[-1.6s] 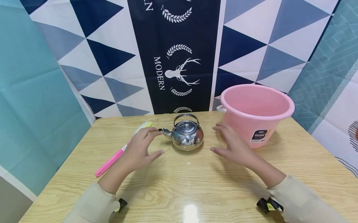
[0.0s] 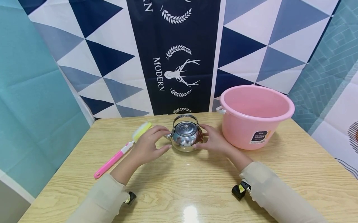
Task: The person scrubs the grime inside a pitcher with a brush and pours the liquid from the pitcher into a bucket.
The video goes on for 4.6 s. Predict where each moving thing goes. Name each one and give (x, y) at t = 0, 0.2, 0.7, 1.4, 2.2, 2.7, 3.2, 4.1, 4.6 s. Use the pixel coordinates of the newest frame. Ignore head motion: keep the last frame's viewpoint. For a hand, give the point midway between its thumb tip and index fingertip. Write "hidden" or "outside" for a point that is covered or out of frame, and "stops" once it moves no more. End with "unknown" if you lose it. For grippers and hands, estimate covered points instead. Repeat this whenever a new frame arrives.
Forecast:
left hand: (176, 140) (177, 140) (180, 139) (188, 133) (193, 129) (193, 129) (194, 128) (194, 127) (191, 129)

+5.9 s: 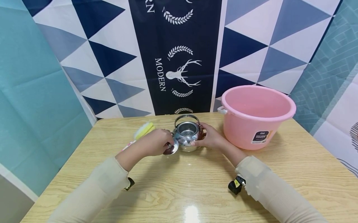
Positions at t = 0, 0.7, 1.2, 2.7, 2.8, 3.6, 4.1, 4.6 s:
round steel teapot lid: (170, 147) (162, 156) (157, 160) stops
left hand: (174, 147) (167, 154) (163, 157) (175, 152) (178, 151) (195, 141) stops

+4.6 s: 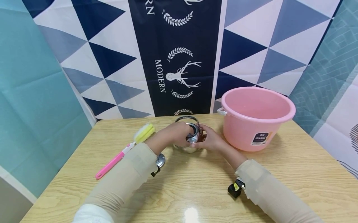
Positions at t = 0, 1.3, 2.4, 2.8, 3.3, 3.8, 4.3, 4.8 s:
steel tea strainer basket: (191, 130) (189, 126) (186, 126) (183, 128) (169, 132) (156, 140) (147, 148) (142, 151)
left hand: (196, 142) (192, 134) (189, 135) (186, 138) (167, 144) (151, 148) (146, 154) (143, 156)

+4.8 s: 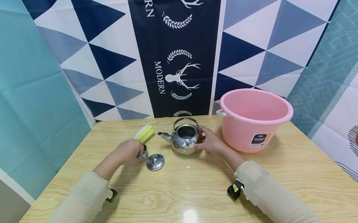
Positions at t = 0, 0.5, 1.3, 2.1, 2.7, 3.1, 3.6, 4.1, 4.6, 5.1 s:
pink-handled yellow sponge brush: (142, 134) (142, 134) (142, 134) (125, 152) (121, 145) (119, 138) (119, 130) (119, 123) (121, 112) (136, 107)
left hand: (143, 157) (141, 157) (134, 147) (131, 154) (127, 148) (126, 140) (127, 130) (128, 124) (131, 118) (144, 112)

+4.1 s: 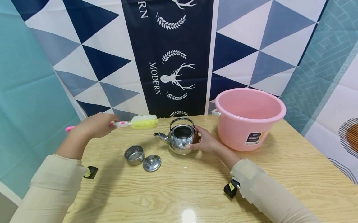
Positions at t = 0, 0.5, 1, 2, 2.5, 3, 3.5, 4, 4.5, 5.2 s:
pink-handled yellow sponge brush: (113, 125) (115, 114) (129, 109) (157, 112) (165, 114) (168, 120) (168, 120) (168, 121) (168, 122) (169, 119)
left hand: (124, 125) (126, 119) (139, 113) (162, 113) (171, 117) (178, 124) (177, 124) (177, 124) (178, 125) (177, 127)

